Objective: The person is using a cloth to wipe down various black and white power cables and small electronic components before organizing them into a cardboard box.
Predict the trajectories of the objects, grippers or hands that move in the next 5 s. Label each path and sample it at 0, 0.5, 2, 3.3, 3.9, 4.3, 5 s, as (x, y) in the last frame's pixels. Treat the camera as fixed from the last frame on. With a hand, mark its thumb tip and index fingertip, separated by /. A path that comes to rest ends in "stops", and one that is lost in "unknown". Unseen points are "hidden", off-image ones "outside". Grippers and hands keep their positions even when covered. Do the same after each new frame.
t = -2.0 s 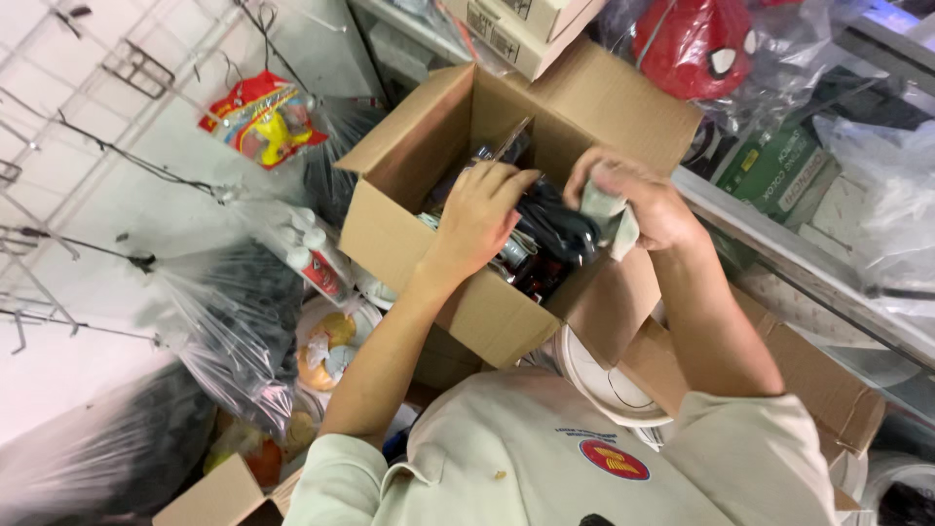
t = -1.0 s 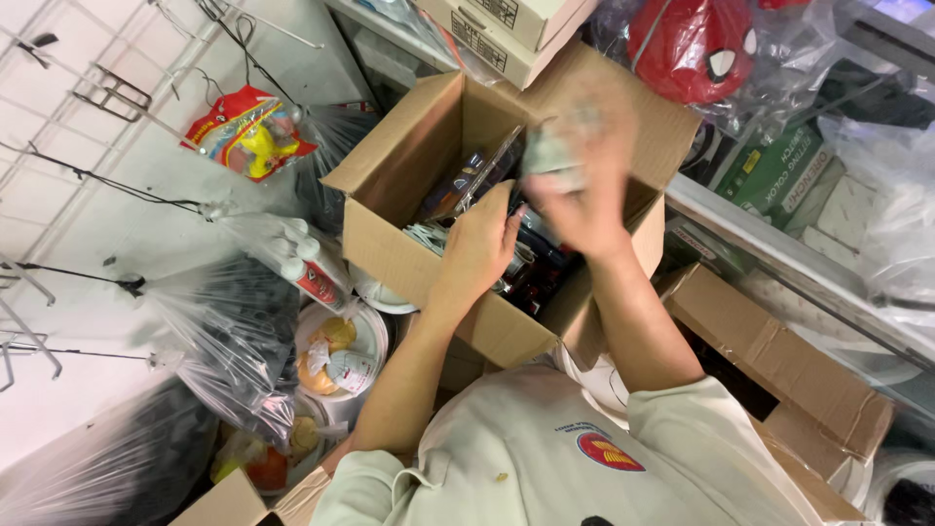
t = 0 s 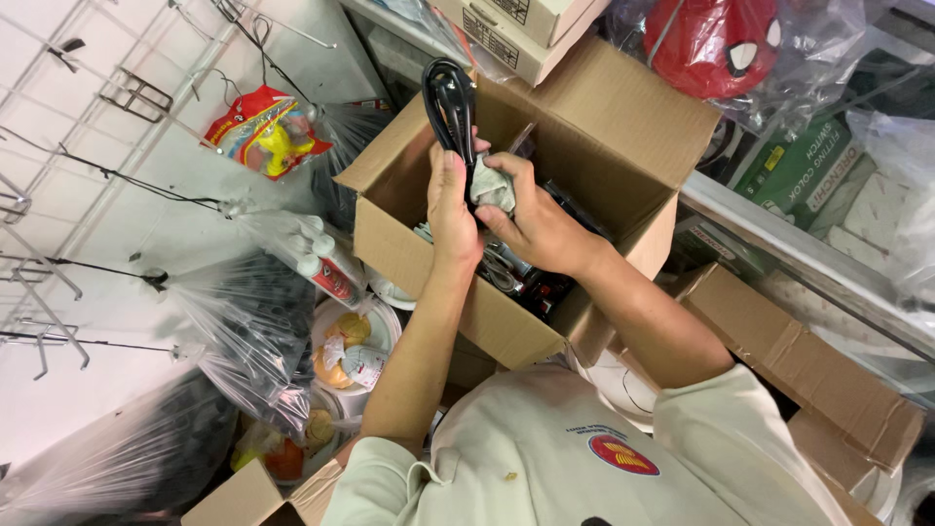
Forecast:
pale green cloth: (492, 186) (533, 202) (543, 173) (558, 186) (526, 191) (514, 196) (570, 162)
coiled black power cable: (454, 124) (441, 154) (500, 111) (461, 158) (422, 179) (415, 186) (530, 173)
left hand: (449, 158)/(470, 134) (431, 138)/(454, 165) (498, 164)/(508, 156) (486, 166)/(478, 147) (442, 172)/(444, 169) (439, 175)/(442, 172) (544, 220)/(535, 177)
right hand: (483, 212)/(493, 159) (555, 153)/(541, 145) (521, 174)/(533, 143) (580, 139)/(583, 121) (540, 179)/(520, 159) (499, 204)/(505, 179) (540, 178)/(566, 136)

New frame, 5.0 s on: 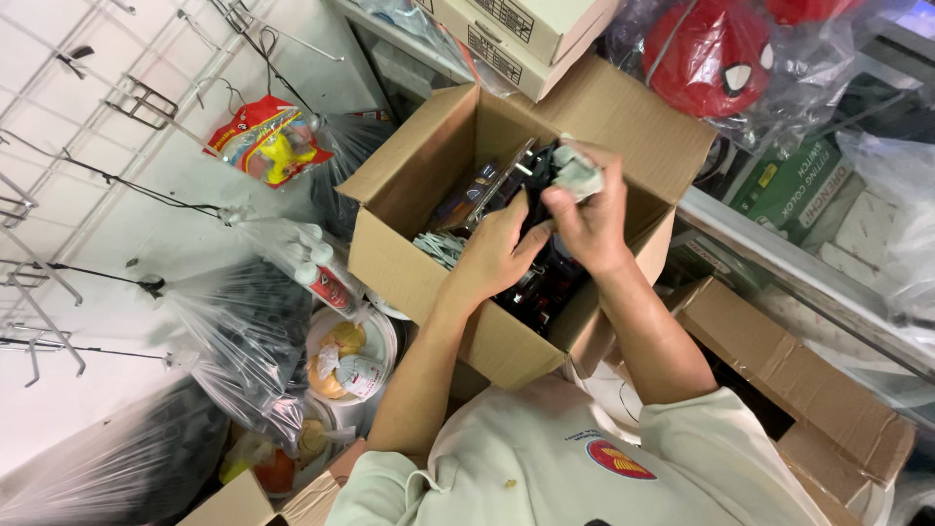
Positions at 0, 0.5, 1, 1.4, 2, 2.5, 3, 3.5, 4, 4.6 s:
pale green cloth: (576, 172) (617, 155) (581, 168) (610, 172) (554, 163) (502, 195) (508, 215) (442, 209) (292, 279) (66, 385)
coiled black power cable: (536, 183) (569, 194) (543, 191) (515, 175) (526, 163) (494, 146) (387, 176) (285, 215) (224, 251) outside
left hand: (550, 229)/(541, 186) (544, 227)/(536, 210) (541, 216)/(526, 170) (523, 198)/(499, 179) (515, 204)/(514, 171) (486, 205)/(482, 172) (405, 209)/(421, 179) (288, 251)/(269, 215) (228, 263)/(211, 229) (98, 458)/outside
right hand: (545, 187)/(573, 146) (604, 149)/(610, 124) (578, 157)/(575, 141) (660, 179)/(648, 145) (538, 176)/(553, 150) (498, 215)/(511, 180) (484, 215)/(496, 198) (452, 177)/(430, 97) (265, 275)/(214, 182) (0, 393)/outside

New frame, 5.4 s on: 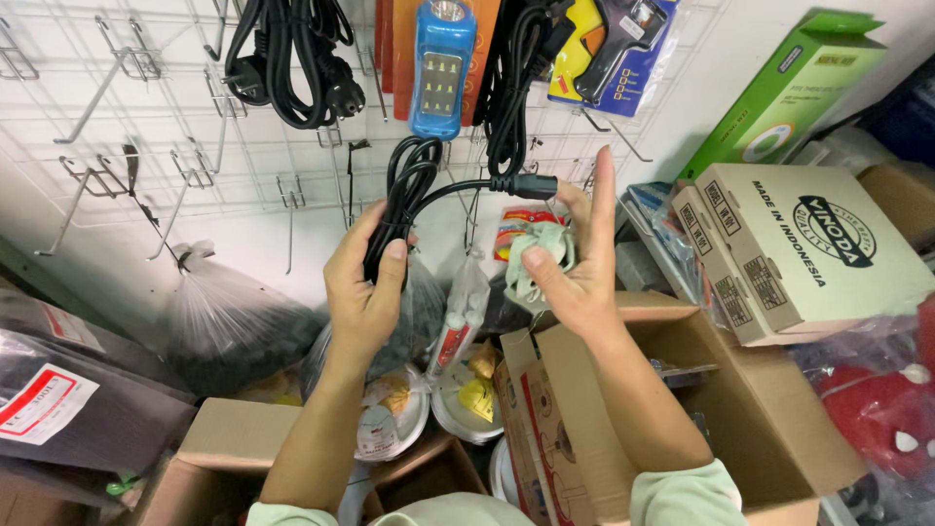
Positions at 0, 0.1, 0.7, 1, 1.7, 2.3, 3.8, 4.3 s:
pale green cloth: (536, 260) (531, 252) (448, 224) (404, 172) (384, 214) (315, 138) (318, 120) (327, 106)
coiled black power cable: (400, 205) (390, 197) (311, 119) (268, 74) (250, 81) (281, 67) outside outside
left hand: (399, 244)/(388, 202) (390, 237)/(380, 195) (314, 168)/(303, 116) (268, 87)/(242, 27) (228, 97)/(223, 47) (259, 64)/(246, 16) (259, 59)/outside (260, 54)/outside
right hand: (524, 251)/(586, 163) (510, 248)/(518, 200) (420, 215)/(436, 137) (369, 176)/(376, 75) (370, 216)/(363, 150) (296, 127)/(285, 27) (309, 121)/outside (312, 102)/outside

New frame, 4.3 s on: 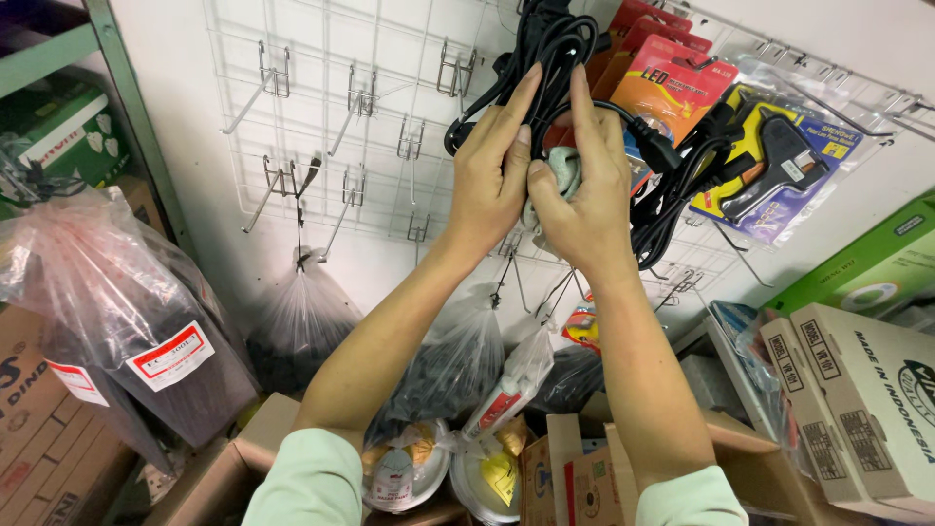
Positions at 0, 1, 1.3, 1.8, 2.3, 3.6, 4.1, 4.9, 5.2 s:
pale green cloth: (558, 178) (607, 285) (639, 323) outside outside outside hidden hidden hidden
coiled black power cable: (552, 80) (518, 118) (518, 118) (518, 118) hidden hidden hidden hidden hidden
left hand: (523, 129)/(531, 72) (587, 343)/(580, 258) (643, 354)/(636, 299) outside/(777, 523) outside/(774, 525) outside/(788, 518) (790, 525)/(796, 516) (780, 520)/(780, 510) (776, 515)/(777, 505)
right hand: (543, 171)/(582, 71) (652, 290)/(608, 259) (637, 389)/(675, 305) outside/(802, 525) outside outside outside outside outside

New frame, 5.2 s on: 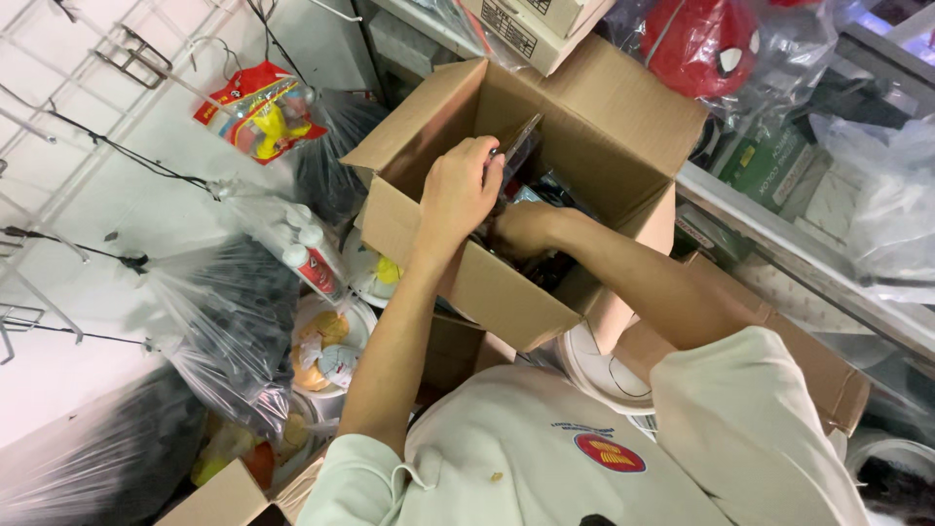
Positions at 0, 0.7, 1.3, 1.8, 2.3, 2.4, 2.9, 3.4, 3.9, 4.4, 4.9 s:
pale green cloth: hidden (575, 219) (575, 219) (635, 164) (612, 176) (602, 194) (578, 204) (567, 168) (563, 182) (588, 204) (576, 216)
bundled white cables: hidden (528, 131) (524, 141) (527, 166) (547, 183) (546, 182) (540, 171) (528, 177) (518, 180) stops
left hand: (500, 156)/(495, 145) (545, 178)/(546, 151) (510, 162)/(497, 152) (531, 183)/(532, 181) (552, 202)/(560, 179) (551, 198)/(560, 179) (541, 187)/(545, 178) (542, 192)/(540, 179) (542, 193)/(541, 184) (540, 196)/(536, 194) (545, 194)/(539, 197)
right hand: (506, 249)/(507, 246) (552, 220)/(550, 206) (566, 198)/(558, 196) (664, 154)/(676, 116) (660, 139)/(636, 146) (640, 148)/(618, 164) (571, 186)/(565, 162) (576, 187)/(580, 152) (552, 198)/(559, 180) (581, 185)/(595, 178) (553, 196)/(555, 188)

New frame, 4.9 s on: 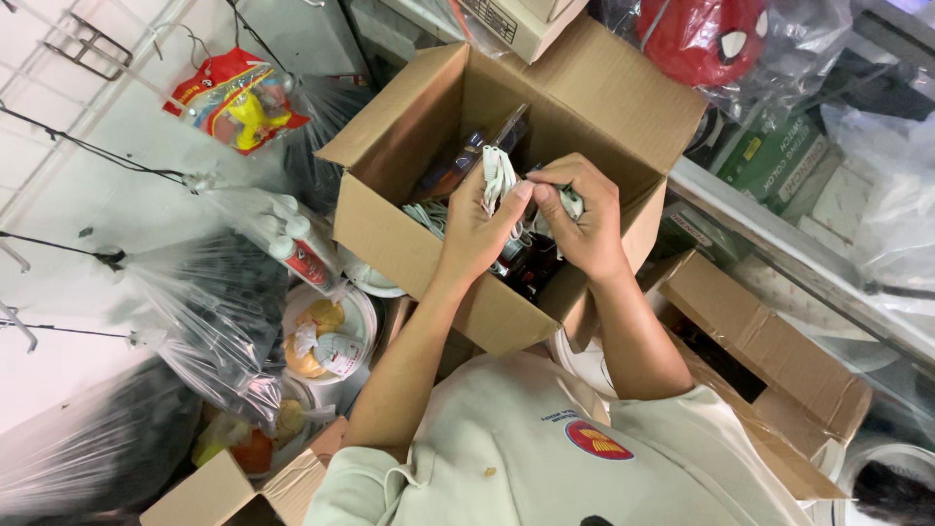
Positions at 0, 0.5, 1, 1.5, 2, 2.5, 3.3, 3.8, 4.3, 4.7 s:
pale green cloth: (560, 209) (533, 213) (559, 217) (545, 207) (583, 193) (548, 201) (554, 207) (572, 186) (572, 183) (548, 207)
bundled white cables: (498, 178) (490, 178) (516, 191) (496, 180) (496, 178) (488, 183) (489, 186) (486, 185) (509, 189) (487, 169)
left hand: (527, 186)/(521, 188) (521, 186)/(515, 173) (538, 205)/(525, 200) (524, 191)/(519, 185) (524, 185)/(515, 182) (516, 188)/(511, 177) (518, 189)/(515, 181) (517, 186)/(515, 179) (525, 190)/(519, 177) (516, 179)/(518, 168)
right hand: (535, 188)/(538, 179) (554, 210)/(517, 173) (547, 178)/(549, 180) (537, 181)/(532, 175) (606, 175)/(624, 145) (531, 189)/(540, 172) (537, 190)/(548, 181) (569, 158)/(577, 156) (579, 173)/(595, 161) (556, 174)/(556, 153)

